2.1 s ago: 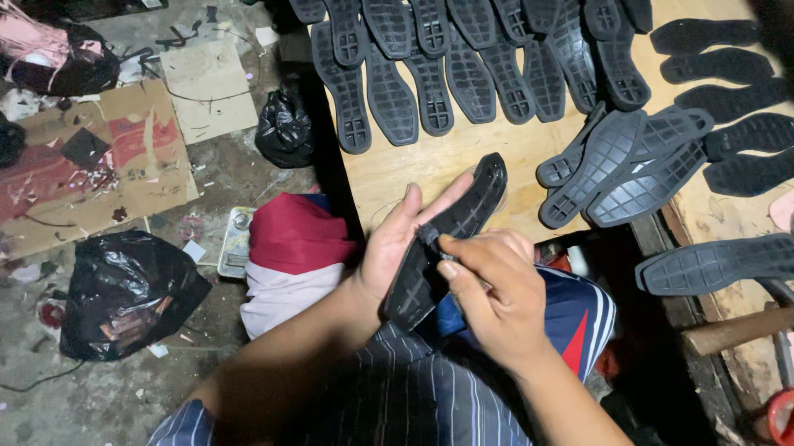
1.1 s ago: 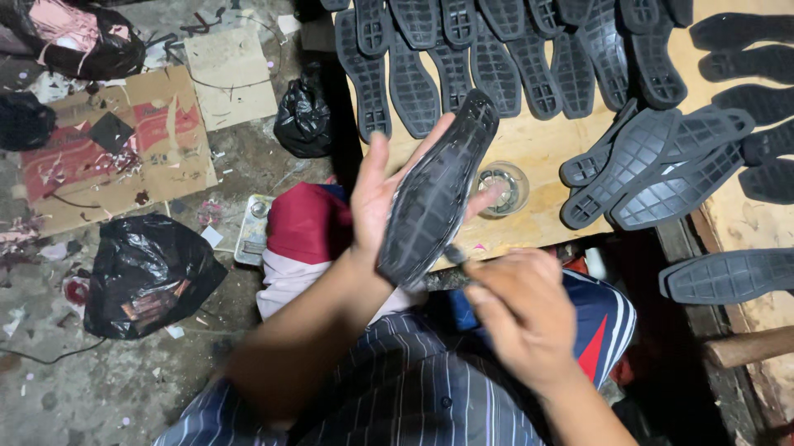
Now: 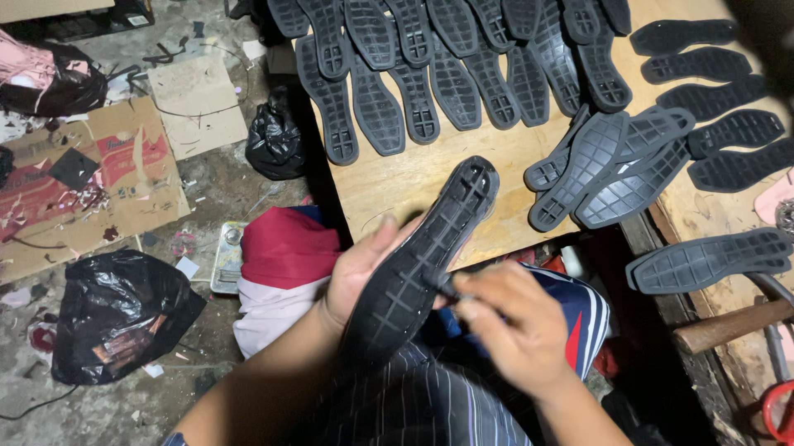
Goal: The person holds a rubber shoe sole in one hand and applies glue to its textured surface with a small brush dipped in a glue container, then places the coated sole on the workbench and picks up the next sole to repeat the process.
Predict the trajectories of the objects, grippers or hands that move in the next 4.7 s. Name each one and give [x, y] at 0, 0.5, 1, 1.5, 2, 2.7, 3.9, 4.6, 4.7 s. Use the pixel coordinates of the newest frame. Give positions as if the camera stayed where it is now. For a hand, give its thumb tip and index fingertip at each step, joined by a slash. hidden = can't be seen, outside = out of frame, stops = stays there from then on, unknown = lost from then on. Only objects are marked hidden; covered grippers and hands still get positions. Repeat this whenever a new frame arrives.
black rubber shoe sole: [418, 263] [399, 281] [387, 303] [392, 306] [392, 299] [414, 272] [437, 247] [434, 259] [436, 260]
small glue brush: [444, 284] [517, 234] [502, 256] [459, 265] [424, 303] [423, 267] [444, 258] [450, 249] [440, 267]
left hand: [388, 213]/[454, 212] [374, 261]/[442, 223] [364, 284]/[439, 239] [380, 288]/[447, 248] [383, 273]/[441, 228] [388, 224]/[448, 220] [387, 187]/[472, 192] [406, 216]/[462, 206] [409, 215]/[464, 208]
right hand: [477, 299]/[473, 278] [527, 261]/[525, 241] [526, 267]/[523, 246] [484, 284]/[482, 262] [446, 312]/[449, 290] [434, 292]/[434, 271] [442, 295]/[438, 283] [462, 276]/[461, 260] [464, 282]/[463, 267]

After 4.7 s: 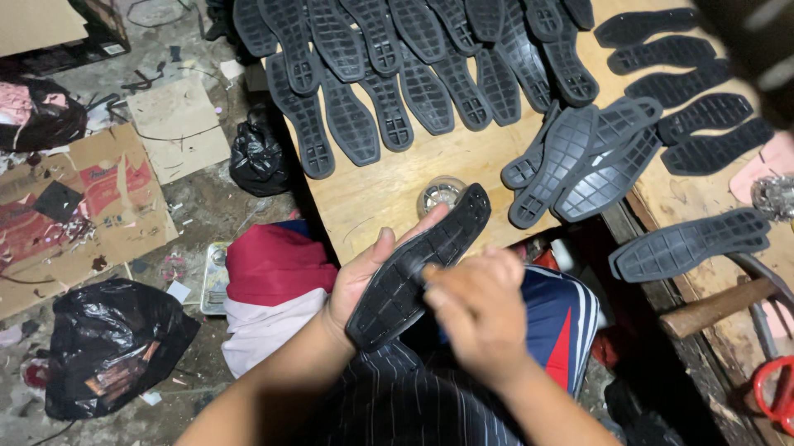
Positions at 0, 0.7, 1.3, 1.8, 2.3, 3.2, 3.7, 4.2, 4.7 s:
black rubber shoe sole: [417, 266] [443, 278] [438, 252] [438, 253] [501, 285] [538, 202] outside outside outside
small glue brush: [421, 274] [456, 258] [489, 269] [521, 274] [565, 287] [556, 277] [536, 302] [531, 309] [527, 316]
left hand: [386, 224]/[441, 213] [410, 215]/[481, 221] [372, 190]/[464, 195] [373, 195]/[468, 197] [462, 294]/[489, 279] [564, 172]/[570, 150] outside outside [614, 2]/outside
right hand: [445, 287]/[444, 271] [467, 281]/[463, 264] [502, 292]/[504, 270] [563, 287]/[543, 273] [599, 294]/[579, 284] [592, 286]/[570, 275] [560, 303]/[545, 296] [551, 312]/[531, 305] [550, 317]/[531, 308]

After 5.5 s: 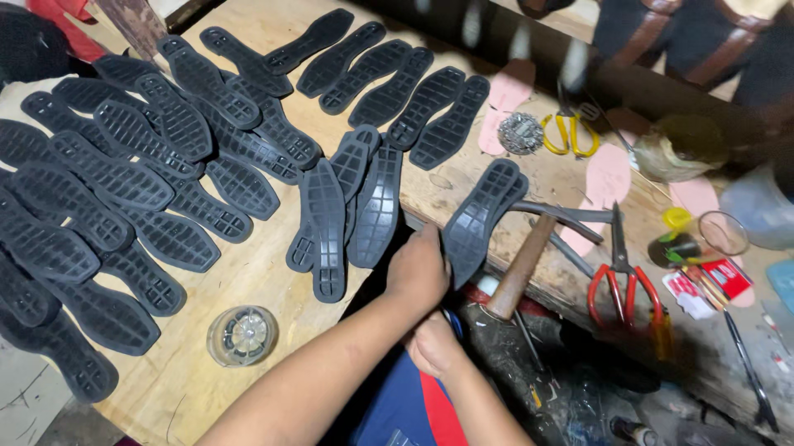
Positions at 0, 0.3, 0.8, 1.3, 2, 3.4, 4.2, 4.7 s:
small glue brush: hidden hidden hidden [386, 300] [280, 308] [266, 370] outside [249, 390]
black rubber shoe sole: [478, 221] [485, 205] [532, 204] outside outside outside outside outside
left hand: [448, 257]/[435, 239] [482, 257]/[459, 210] [489, 239]/[486, 224] outside/[214, 424] outside outside/[229, 417] outside/[198, 426] outside/[196, 427]
right hand: [399, 303]/[394, 283] [396, 296]/[387, 282] [407, 290]/[384, 287] [396, 296]/[384, 287] [285, 312]/[280, 300] [280, 374]/[270, 362] [273, 438]/[260, 426] [270, 395]/[256, 379]

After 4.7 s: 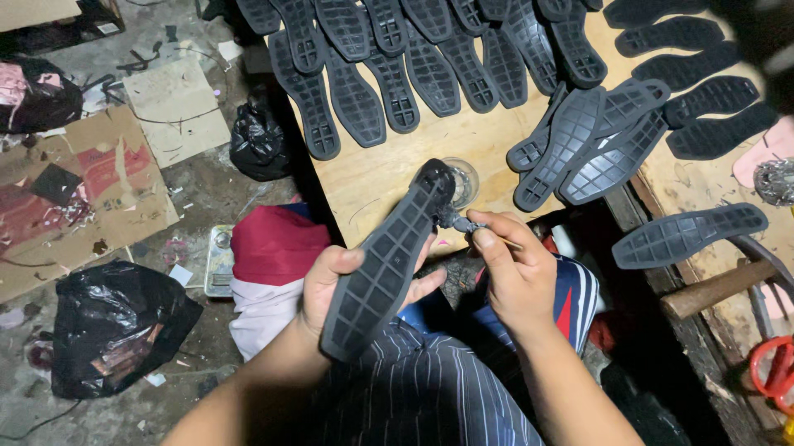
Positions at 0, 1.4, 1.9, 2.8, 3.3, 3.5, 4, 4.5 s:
small glue brush: [463, 224] [453, 193] [457, 209] [407, 285] [415, 291] [421, 251] [402, 278] [452, 220]
black rubber shoe sole: [387, 260] [360, 253] [380, 233] [410, 198] [423, 209] [434, 221] [429, 233] [414, 238]
left hand: [355, 256]/[421, 222] [328, 234]/[382, 199] [341, 225]/[394, 181] [373, 187]/[427, 138] [393, 187]/[436, 152] [412, 196]/[454, 160] [377, 189]/[453, 178] [333, 187]/[442, 175]
right hand: [480, 238]/[471, 221] [462, 194]/[464, 184] [479, 216]/[465, 205] [439, 292]/[428, 274] [436, 302]/[425, 283] [435, 275]/[426, 255] [430, 281]/[425, 261] [462, 258]/[467, 229]

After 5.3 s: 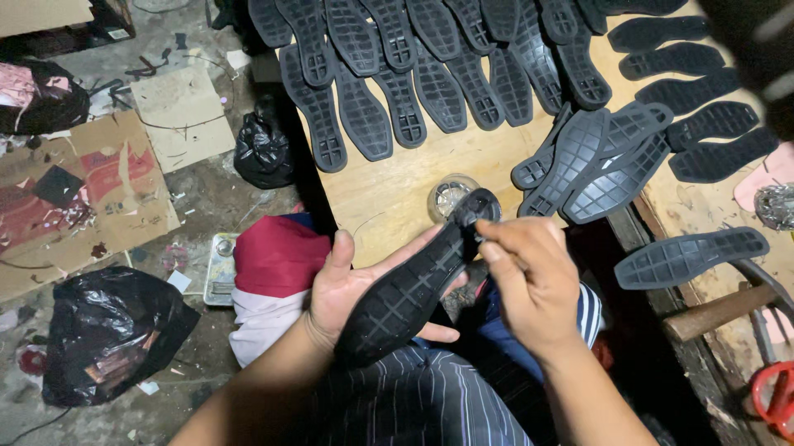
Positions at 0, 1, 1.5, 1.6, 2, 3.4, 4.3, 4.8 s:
small glue brush: [474, 233] [392, 310] [408, 296] [398, 296] [409, 292] [439, 278] [459, 254] [474, 238]
black rubber shoe sole: [414, 280] [417, 220] [406, 207] [405, 206] [396, 205] [396, 285] [386, 301] [386, 302]
left hand: [334, 227]/[446, 233] [332, 176]/[430, 163] [321, 165]/[411, 145] [324, 168]/[409, 145] [316, 167]/[395, 139] [345, 219]/[438, 223] [362, 285]/[434, 243] [365, 287]/[432, 240]
right hand: [493, 250]/[490, 231] [420, 321]/[412, 301] [423, 315]/[418, 291] [412, 326]/[405, 304] [427, 319]/[420, 298] [466, 290]/[459, 272] [470, 286]/[470, 267] [477, 268]/[471, 253]

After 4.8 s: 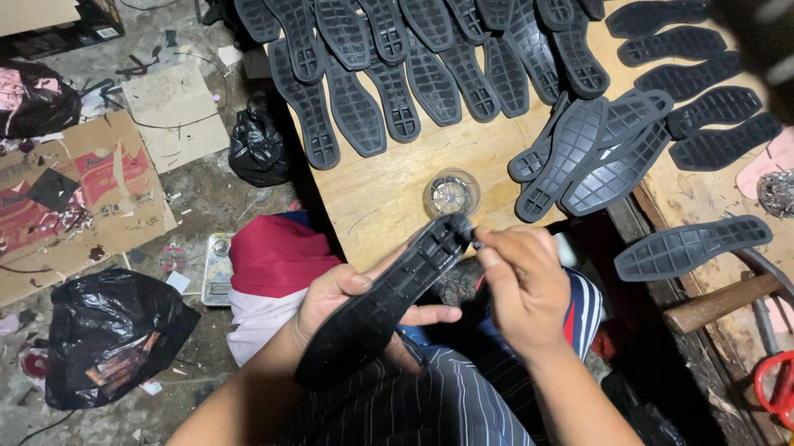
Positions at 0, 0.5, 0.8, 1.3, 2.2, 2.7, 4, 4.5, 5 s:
small glue brush: [469, 235] [460, 237] [486, 237] [396, 284] [395, 315] [471, 203] [438, 298] [480, 306] [531, 290]
black rubber shoe sole: [382, 301] [383, 302] [376, 294] [400, 276] [384, 220] [397, 282] [385, 227] [421, 235] [479, 217]
left hand: [360, 288]/[427, 238] [370, 294]/[435, 237] [356, 281]/[419, 225] [369, 218]/[433, 211] [340, 163]/[401, 138] [371, 290]/[432, 203] [349, 196]/[379, 134] [380, 163]/[378, 143] [431, 146]/[441, 131]
right hand: [473, 266]/[467, 251] [475, 254]/[474, 238] [504, 251]/[498, 236] [424, 289]/[419, 271] [417, 334]/[409, 317] [483, 237]/[482, 215] [464, 317]/[446, 302] [517, 304]/[492, 296] [557, 291]/[541, 283]

